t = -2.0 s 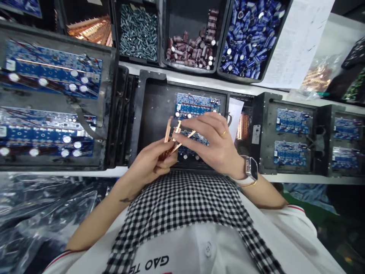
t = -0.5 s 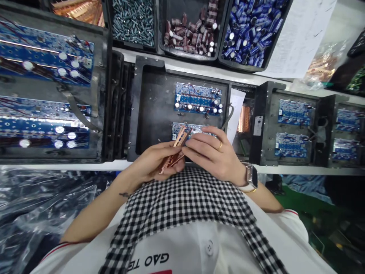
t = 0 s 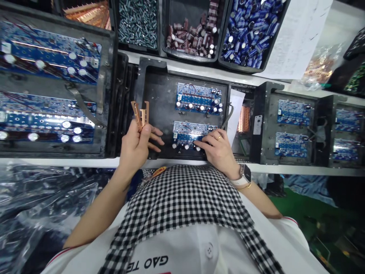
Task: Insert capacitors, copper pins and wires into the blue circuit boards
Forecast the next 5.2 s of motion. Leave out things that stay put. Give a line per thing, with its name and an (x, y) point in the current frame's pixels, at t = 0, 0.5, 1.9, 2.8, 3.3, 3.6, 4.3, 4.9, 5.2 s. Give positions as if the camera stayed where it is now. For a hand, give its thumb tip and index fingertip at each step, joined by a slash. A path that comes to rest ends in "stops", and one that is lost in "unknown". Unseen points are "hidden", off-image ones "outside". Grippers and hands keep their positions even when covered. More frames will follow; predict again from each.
bunch of copper strips: (141, 119) (184, 120) (136, 88) (186, 105) (159, 74) (163, 86) (181, 84) (163, 88) (172, 108)
black tray with two blue circuit boards: (289, 126) (289, 126) (186, 122) (184, 112) stops
left hand: (153, 125)/(152, 117) (191, 130)/(181, 136) (136, 107)/(129, 101) (190, 111)/(187, 120) (170, 84)/(160, 89) (176, 95)/(161, 100) (182, 85)/(177, 98) (173, 92)/(162, 100) (177, 110)/(170, 116)
right hand: (204, 145)/(194, 143) (213, 140)/(204, 137) (239, 140)/(240, 132) (200, 108)/(196, 106) (214, 83)/(204, 87) (209, 86)/(201, 90) (205, 98)/(193, 103) (213, 94)/(203, 99) (211, 99)/(195, 99)

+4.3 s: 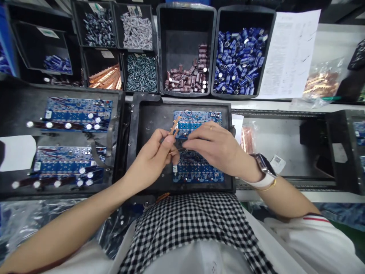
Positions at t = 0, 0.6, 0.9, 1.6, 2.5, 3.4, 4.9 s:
bunch of copper strips: (174, 132) (160, 134) (167, 153) (166, 156) hidden hidden hidden
left hand: (174, 135)/(172, 143) (169, 137)/(160, 144) (171, 155)/(166, 161) (170, 164)/(158, 167) (168, 73)/(151, 73) (215, 133)/(223, 119) (212, 152)/(211, 127)
right hand: (196, 144)/(185, 147) (209, 128)/(201, 132) (203, 139)/(189, 140) (213, 166)/(202, 165) (210, 210)/(201, 207) (221, 149)/(218, 136) (214, 153)/(210, 152)

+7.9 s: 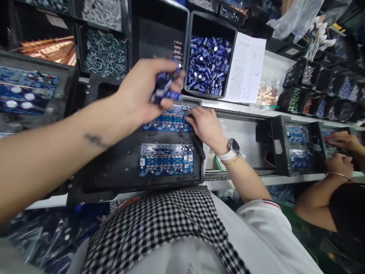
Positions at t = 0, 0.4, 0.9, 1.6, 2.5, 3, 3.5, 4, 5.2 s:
handful of blue capacitors: (167, 86) (164, 155) (167, 199) (162, 173) (171, 159) (172, 163) (168, 164) (167, 181) (162, 202)
left hand: (178, 69)/(188, 81) (179, 136)/(182, 139) (183, 183)/(193, 186) (180, 151)/(178, 156) (182, 137)/(188, 138) (185, 142)/(190, 147) (181, 143)/(185, 147) (182, 162)/(189, 163) (177, 166)/(174, 191)
right hand: (188, 118)/(188, 119) (188, 125)/(181, 119) (196, 133)/(188, 131) (191, 128)/(188, 126) (187, 139)/(182, 132) (195, 124)/(191, 123) (193, 127)/(192, 123) (199, 130)/(196, 127) (180, 185)/(167, 177)

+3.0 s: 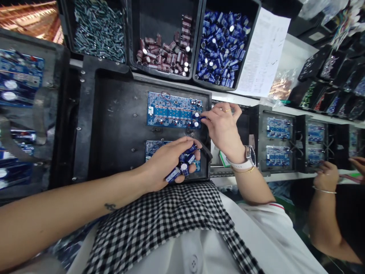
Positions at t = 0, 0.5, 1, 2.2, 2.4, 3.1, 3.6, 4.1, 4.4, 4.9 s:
handful of blue capacitors: (182, 164) (178, 165) (177, 182) (171, 203) (178, 206) (170, 213) (173, 207) (170, 220) (171, 217) (172, 210)
left hand: (196, 142)/(201, 147) (192, 143)/(196, 147) (193, 162)/(200, 164) (187, 167)/(184, 193) (194, 190)/(200, 199) (186, 198)/(192, 190) (188, 185)/(196, 192) (190, 194)/(188, 199) (189, 187)/(189, 199) (185, 187)/(190, 194)
right hand: (204, 119)/(200, 118) (204, 124)/(203, 120) (210, 128)/(206, 124) (192, 188)/(178, 180) (199, 167)/(195, 162) (191, 168)/(193, 161) (203, 184)/(197, 175) (199, 177)/(196, 167) (199, 176)/(197, 166) (202, 185)/(196, 171)

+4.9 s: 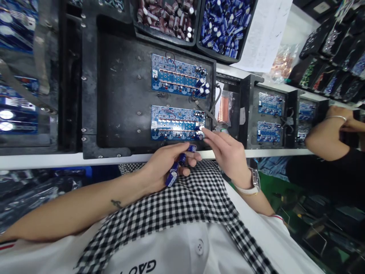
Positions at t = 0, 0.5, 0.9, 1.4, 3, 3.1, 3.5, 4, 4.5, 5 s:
handful of blue capacitors: (179, 165) (186, 163) (183, 160) (188, 144) hidden hidden hidden hidden hidden hidden
handful of brown capacitors: hidden hidden hidden hidden hidden (164, 9) (147, 135) (154, 151) (134, 126) (136, 113)
left hand: (190, 145)/(196, 151) (193, 152)/(201, 152) (196, 147)/(201, 150) (207, 150)/(199, 151) unknown
right hand: (207, 144)/(200, 131) (210, 133)/(202, 129) (209, 134)/(203, 130) (211, 140)/(201, 136) (206, 144)/(203, 140) (207, 144)/(203, 140) (192, 109)/(172, 100) (188, 86)/(181, 85) (185, 87)/(182, 87) (152, 103)/(139, 99)

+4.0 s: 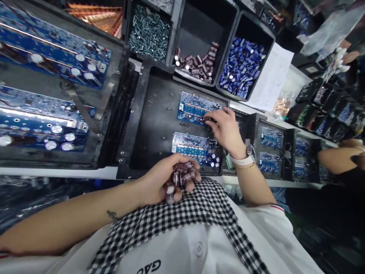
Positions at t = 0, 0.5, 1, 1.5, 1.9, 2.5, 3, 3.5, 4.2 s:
handful of brown capacitors: (180, 178) (170, 157) (171, 144) (161, 154) (159, 152) (159, 153) (157, 156) (157, 157) (158, 151)
left hand: (191, 159)/(198, 167) (189, 140)/(188, 140) (193, 149)/(181, 152) (177, 137)/(182, 132) (174, 132)/(176, 131) (175, 134)/(174, 130) (175, 136)/(175, 132) (176, 135)/(176, 132) (171, 134)/(177, 130)
right hand: (209, 121)/(202, 119) (206, 121)/(203, 120) (190, 143)/(179, 137) (197, 118)/(193, 117) (195, 119)/(192, 117) (194, 120)/(190, 116) (194, 119)/(191, 116) (185, 129)/(180, 118) (184, 114)/(179, 114)

